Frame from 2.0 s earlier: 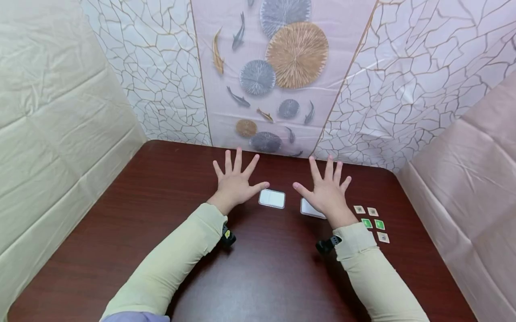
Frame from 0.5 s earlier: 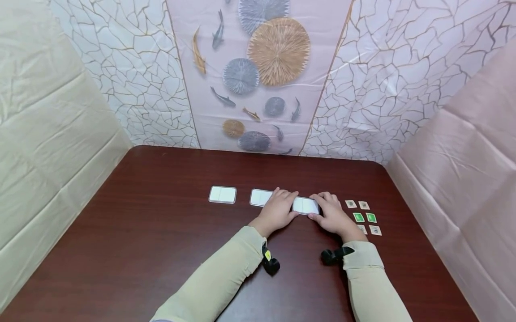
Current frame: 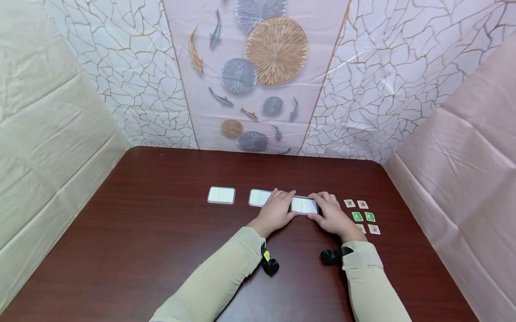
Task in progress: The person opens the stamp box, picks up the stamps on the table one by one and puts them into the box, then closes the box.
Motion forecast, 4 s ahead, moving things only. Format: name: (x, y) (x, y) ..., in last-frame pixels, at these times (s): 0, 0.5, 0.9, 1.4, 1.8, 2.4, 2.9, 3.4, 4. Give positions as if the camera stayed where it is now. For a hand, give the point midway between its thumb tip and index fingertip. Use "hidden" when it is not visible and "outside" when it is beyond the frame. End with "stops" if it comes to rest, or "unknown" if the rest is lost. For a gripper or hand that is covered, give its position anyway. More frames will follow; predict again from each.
clear plastic box lid: (304, 204) (307, 198) (307, 190) (301, 184) stops
right hand: (312, 204) (316, 199) (316, 190) (310, 182) (310, 181) (327, 184) (352, 194) (353, 200) (353, 198)

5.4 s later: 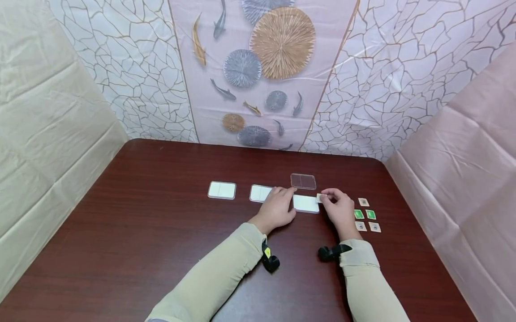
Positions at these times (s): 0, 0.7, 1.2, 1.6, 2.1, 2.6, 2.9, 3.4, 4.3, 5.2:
small beige stamp: (321, 198) (304, 200) (301, 200) stops
small beige stamp: hidden hidden hidden hidden hidden hidden hidden (363, 200) (365, 200) (345, 197)
right hand: (326, 193) (307, 196) (304, 198) (304, 198) (305, 196) (337, 194) (363, 195) (371, 196) (370, 199) (353, 194)

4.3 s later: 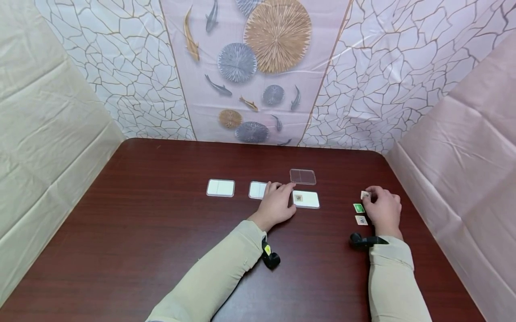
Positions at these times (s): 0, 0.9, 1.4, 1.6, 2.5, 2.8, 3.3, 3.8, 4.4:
small beige stamp: (298, 198) (298, 198) (298, 198) (298, 198) (298, 198) (298, 198) (300, 197) (302, 196) (359, 191)
small beige stamp: (365, 195) (345, 192) (331, 195) (333, 194) (346, 192) stops
right hand: (371, 193) (353, 189) (338, 190) (340, 190) (352, 187) (332, 184) (304, 196) (306, 195) (365, 187)

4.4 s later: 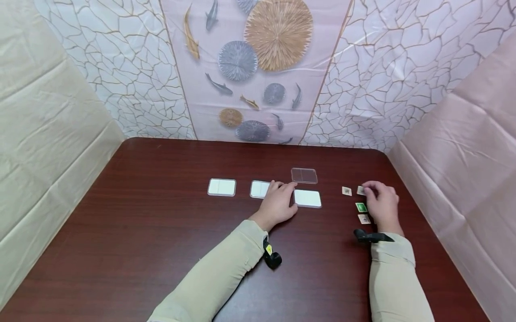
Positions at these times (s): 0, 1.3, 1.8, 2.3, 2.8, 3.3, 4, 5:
clear plastic box lid: (262, 189) (262, 189) (262, 189) (262, 190) (263, 190) (262, 194) (268, 179) (262, 174)
small beige stamp: (361, 191) hidden (371, 197) stops
right hand: (367, 186) (360, 183) (317, 197) (309, 191) (271, 188) (271, 192) (278, 180) (258, 173)

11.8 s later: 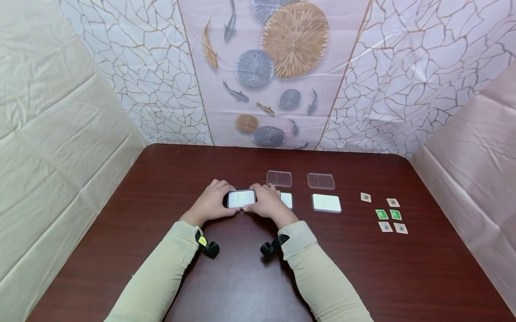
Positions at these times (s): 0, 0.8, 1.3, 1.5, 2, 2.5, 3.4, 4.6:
clear plastic box lid: (241, 199) (249, 180) (246, 177) stops
small beige stamp: (365, 197) (365, 197) (365, 197) (365, 197) (365, 197) (365, 197) (365, 197) (322, 199)
left hand: (243, 201) (241, 200) (242, 199) (242, 199) (246, 195) (283, 201) (320, 200) (321, 202)
right hand: (252, 197) (259, 181) (256, 178) (256, 177) (284, 170) (356, 182) (370, 194) (324, 196)

